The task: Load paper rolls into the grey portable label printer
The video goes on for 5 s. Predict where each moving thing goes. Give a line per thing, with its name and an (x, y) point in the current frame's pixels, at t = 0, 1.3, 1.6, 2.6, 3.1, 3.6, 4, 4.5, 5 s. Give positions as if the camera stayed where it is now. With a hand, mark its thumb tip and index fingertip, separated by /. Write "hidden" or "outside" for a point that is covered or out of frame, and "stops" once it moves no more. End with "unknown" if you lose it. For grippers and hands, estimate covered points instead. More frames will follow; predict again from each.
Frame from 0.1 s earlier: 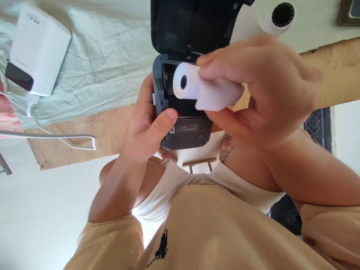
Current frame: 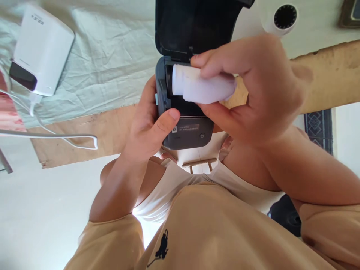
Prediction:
grey portable label printer: (184, 105) (188, 101) (186, 101) (184, 94) stops
left hand: (179, 111)/(182, 79) (168, 138)/(172, 90) (181, 118)/(179, 86) (132, 66)/(168, 48) (140, 69)/(170, 59) (135, 71)/(167, 62) (145, 71)/(171, 58) (139, 71)/(171, 60) (136, 72)/(171, 53)
right hand: (211, 89)/(193, 75) (265, 57)/(229, 26) (198, 106)/(196, 73) (195, 114)/(187, 48) (201, 109)/(195, 97) (197, 106)/(214, 109) (194, 117)/(209, 112) (193, 114)/(219, 117) (192, 117)/(222, 119)

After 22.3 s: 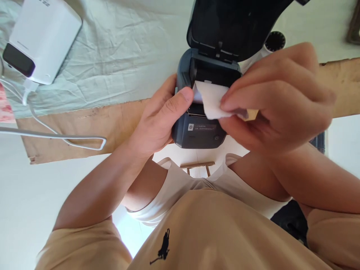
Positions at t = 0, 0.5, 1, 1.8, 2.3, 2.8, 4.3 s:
left hand: (190, 79)/(206, 81) (197, 118)/(204, 81) (206, 123)/(198, 80) (202, 89)/(197, 76) (204, 89)/(197, 78) (206, 88)/(198, 76) (202, 96)/(198, 85)

